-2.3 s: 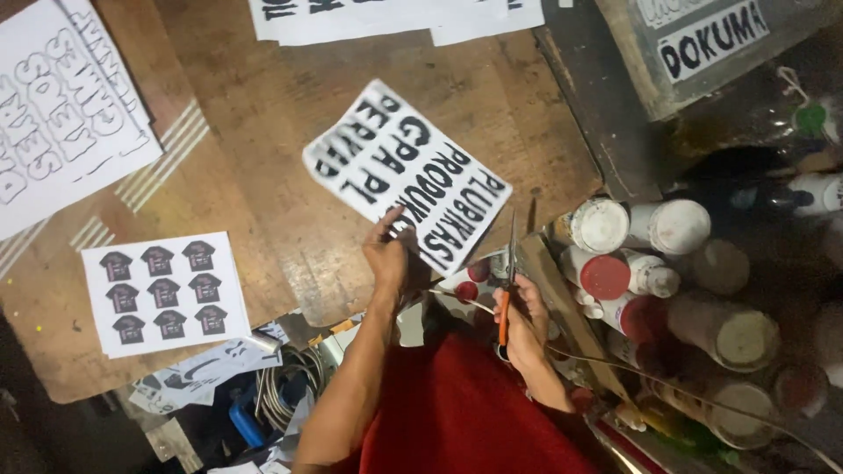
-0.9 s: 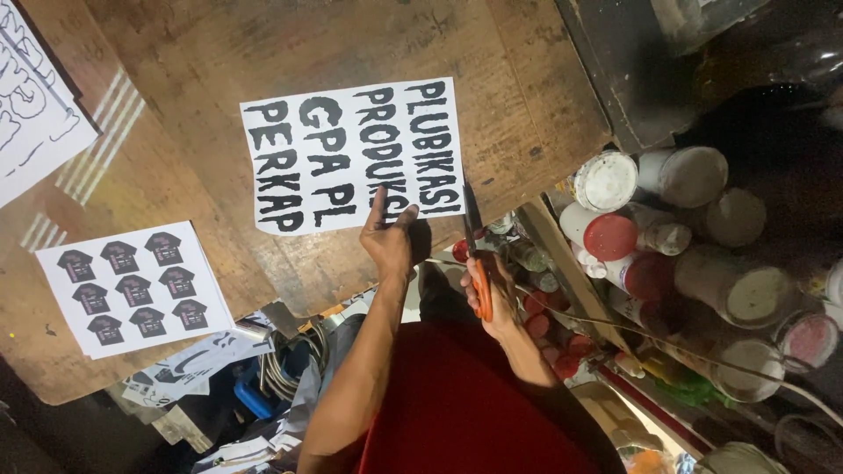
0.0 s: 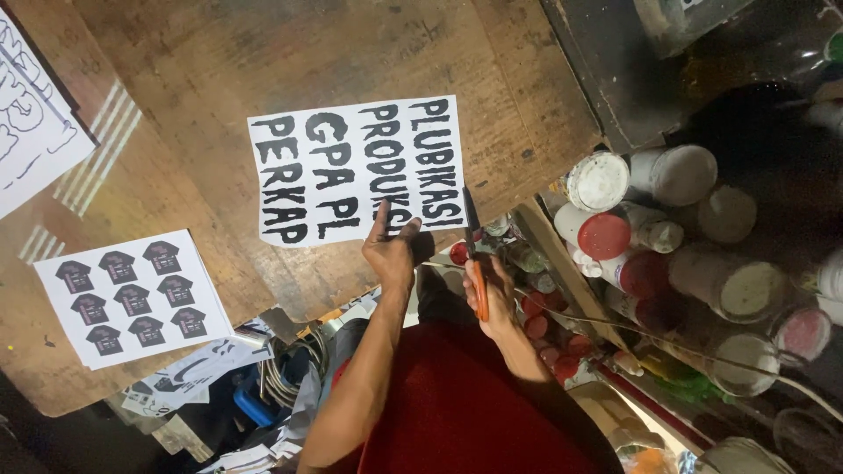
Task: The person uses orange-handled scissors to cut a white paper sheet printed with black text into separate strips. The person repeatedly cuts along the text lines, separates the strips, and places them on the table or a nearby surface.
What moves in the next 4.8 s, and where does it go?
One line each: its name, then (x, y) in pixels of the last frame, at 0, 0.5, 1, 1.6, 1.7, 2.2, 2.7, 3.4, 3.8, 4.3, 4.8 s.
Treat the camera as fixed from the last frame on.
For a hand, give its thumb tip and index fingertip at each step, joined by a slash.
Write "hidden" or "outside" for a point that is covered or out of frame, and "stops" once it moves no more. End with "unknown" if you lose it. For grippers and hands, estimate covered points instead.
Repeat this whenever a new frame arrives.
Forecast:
orange-handled scissors: (474, 261) (477, 260) (481, 265) (486, 265) (489, 263) (492, 264) (501, 263) (514, 251) (554, 216) (501, 229) (494, 125)
white paper sheet with bold black words: (358, 170) (365, 179) (377, 189) (386, 196) (389, 198) (395, 204) (406, 210) (419, 217) (430, 200) (404, 133) (375, 87)
left hand: (417, 221)/(382, 200) (423, 230)/(389, 208) (434, 241)/(399, 218) (440, 248)/(406, 224) (442, 250)/(406, 225) (445, 258)/(411, 230) (448, 265)/(418, 237) (458, 276)/(430, 243) (419, 273)/(418, 227) (384, 275)/(383, 265) (317, 150)/(270, 133)
right hand: (469, 264)/(472, 264) (470, 263)/(474, 261) (476, 265)/(481, 268) (479, 260)/(485, 263) (481, 258)/(488, 259) (494, 257)/(492, 253) (500, 257)/(499, 251) (513, 247)/(512, 246) (537, 215)/(554, 212) (474, 242)/(509, 234) (507, 129)/(505, 133)

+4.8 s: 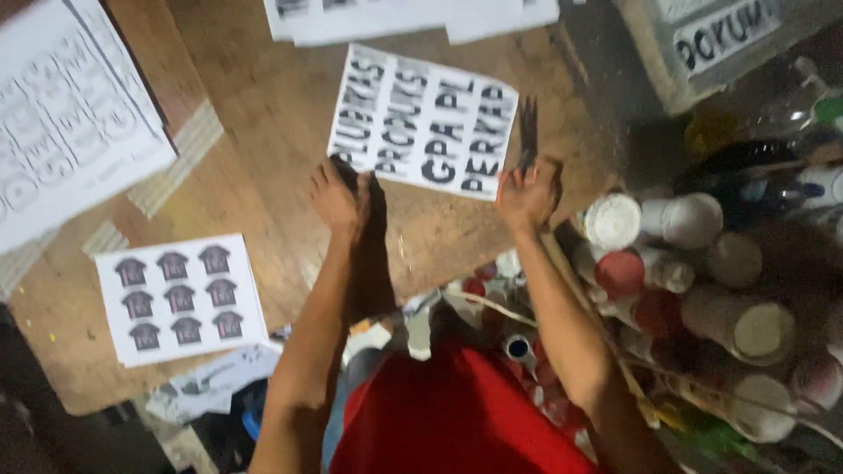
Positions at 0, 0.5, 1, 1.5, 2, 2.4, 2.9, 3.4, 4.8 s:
orange-handled scissors: (524, 161) (505, 174) (506, 255) (443, 286) (441, 288) (442, 287) (442, 277) (445, 274) (448, 258)
white paper sheet with bold black words: (423, 122) (431, 126) (447, 161) (448, 176) (448, 179) (450, 182) (451, 189) (455, 197) (458, 199)
left hand: (364, 173)/(325, 156) (358, 158)/(333, 142) (398, 229)/(383, 209) (403, 246)/(385, 225) (404, 250)/(386, 228) (407, 255)/(388, 234) (410, 260)/(390, 238) (410, 264)/(391, 242) (418, 263)/(393, 240)
right hand: (536, 164)/(533, 168) (486, 200)/(514, 178) (489, 267)/(502, 253) (438, 289)/(434, 289) (438, 293)/(437, 290) (437, 291)/(437, 288) (437, 282)/(436, 280) (440, 279)/(440, 277) (440, 258)/(443, 258)

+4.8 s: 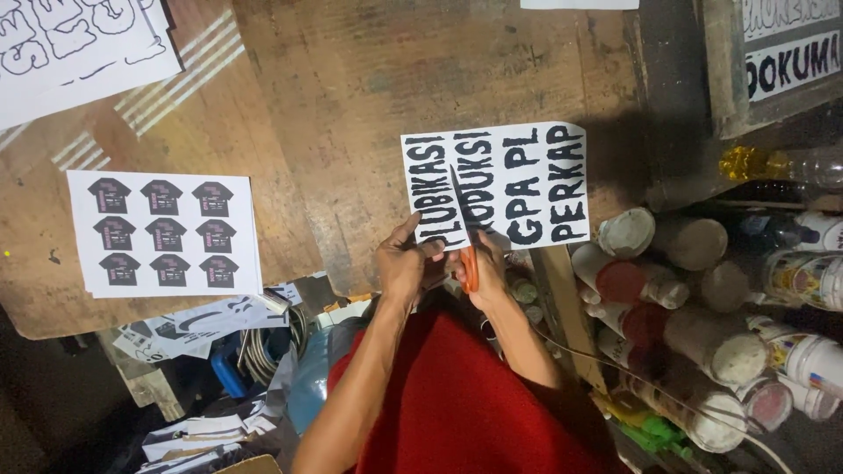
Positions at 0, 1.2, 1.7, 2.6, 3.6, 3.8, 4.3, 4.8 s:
orange-handled scissors: (468, 244) (470, 227) (471, 202) outside (824, 75) outside (832, 72) (746, 136)
white paper sheet with bold black words: (497, 186) (502, 189) (539, 174) (546, 174) (519, 177) (524, 175) (531, 172) (539, 175)
paper strip reading PLUBIKASI: hidden (441, 195) (432, 189) (793, 87) (746, 101) (791, 78) (753, 95) (799, 67)
left hand: (445, 246)/(418, 216) (450, 248)/(423, 216) (437, 257)/(411, 211) (479, 169)/(460, 134) (455, 192)/(444, 129) (457, 187)/(444, 126) (475, 166)/(436, 156) (487, 200)/(466, 169)
right hand: (460, 242)/(462, 243) (460, 207)/(458, 208) (460, 199)/(463, 201) (824, 104)/outside (800, 121)/(802, 100) outside (841, 75)/(831, 74) (752, 140)/(747, 149)

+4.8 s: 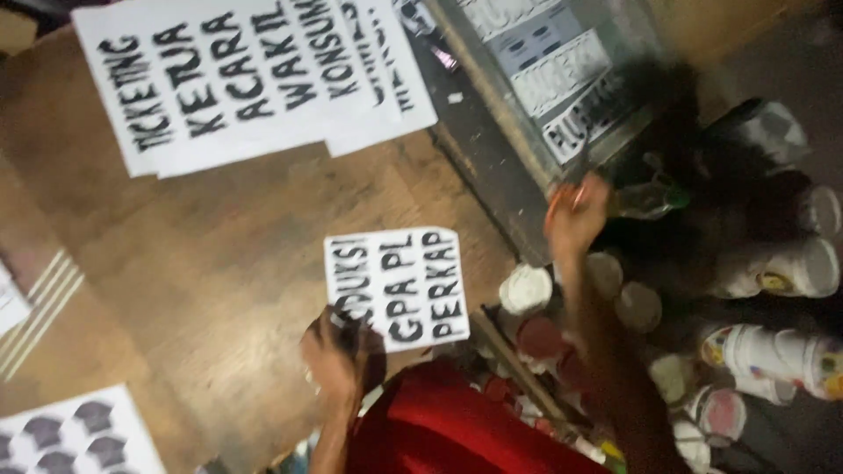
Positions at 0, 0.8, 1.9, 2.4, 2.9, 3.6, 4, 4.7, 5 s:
orange-handled scissors: (574, 188) (490, 287) (414, 401) (409, 378) (410, 379) (409, 373) (412, 370) (416, 364) (419, 364)
white paper sheet with bold black words: (398, 290) (392, 280) (323, 282) (320, 282) (320, 284) (325, 294) (328, 303) (334, 313) (336, 317)
left hand: (364, 324)/(331, 305) (353, 316)/(334, 285) (369, 334)/(346, 311) (370, 336)/(347, 314) (370, 339)/(348, 318) (373, 349)/(350, 326) (376, 356)/(351, 331) (378, 365)/(352, 339) (378, 370)/(354, 343)
right hand: (580, 190)/(580, 199) (456, 297)/(490, 285) (414, 409)/(408, 417) (408, 384)/(405, 380) (404, 385)/(408, 379) (404, 377)/(407, 374) (406, 371)/(410, 371) (409, 363)/(414, 362) (409, 362)/(416, 354)

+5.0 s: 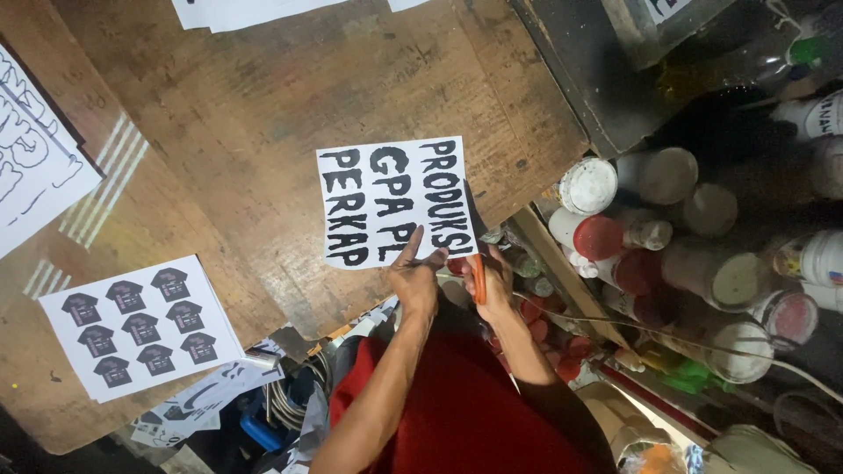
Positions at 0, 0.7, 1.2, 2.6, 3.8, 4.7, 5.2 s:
orange-handled scissors: (477, 257) (482, 252) (487, 253) (493, 241) (531, 221) (432, 304) (432, 303)
white paper sheet with bold black words: (396, 203) (403, 214) (412, 219) (408, 184) (427, 218) (409, 193) (413, 195)
left hand: (444, 250)/(417, 225) (453, 264)/(427, 237) (457, 271)/(431, 243) (418, 289)/(420, 288) (415, 306)/(410, 305) (393, 261)/(373, 244) (398, 262)/(377, 245)
right hand: (468, 253)/(473, 248) (483, 257)/(483, 250) (488, 247)/(484, 241) (460, 256)/(496, 248) (499, 235)/(533, 221) (430, 309)/(425, 303) (430, 306)/(427, 300)

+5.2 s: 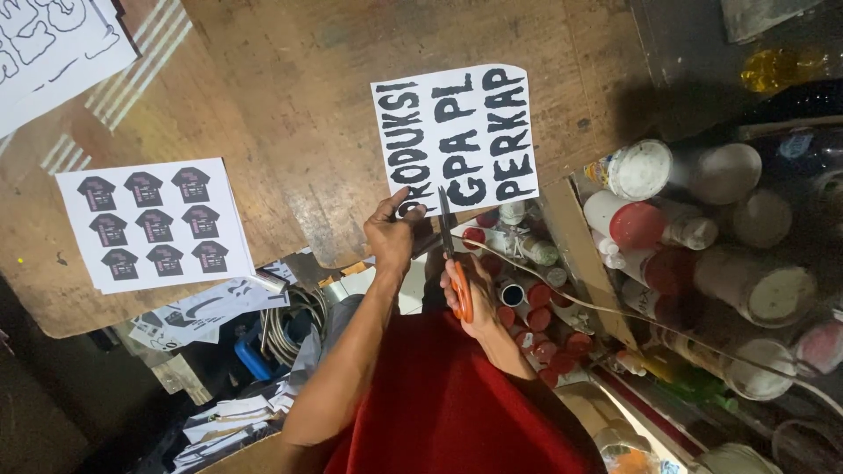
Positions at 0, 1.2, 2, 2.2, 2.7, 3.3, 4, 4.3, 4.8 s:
orange-handled scissors: (452, 259) (455, 244) (461, 226) (459, 225) (464, 219) (465, 213) (451, 212) (446, 194) (444, 198)
white paper sheet with bold black words: (454, 141) (461, 147) (465, 153) (465, 154) (467, 151) (463, 162) (442, 140) (444, 150) (443, 151)
left hand: (425, 210)/(407, 188) (431, 214)/(410, 192) (442, 216)/(417, 191) (433, 201)/(414, 185) (432, 192)/(413, 161) (421, 183)/(401, 153) (408, 170)/(387, 142) (410, 175)/(390, 144) (411, 179)/(389, 146)
right hand: (450, 262)/(446, 257) (450, 248)/(453, 251) (455, 227)/(455, 230) (452, 227)/(454, 233) (458, 223)/(458, 232) (472, 207)/(457, 222) (452, 210)/(444, 228) (447, 198)/(447, 209) (441, 210)/(444, 207)

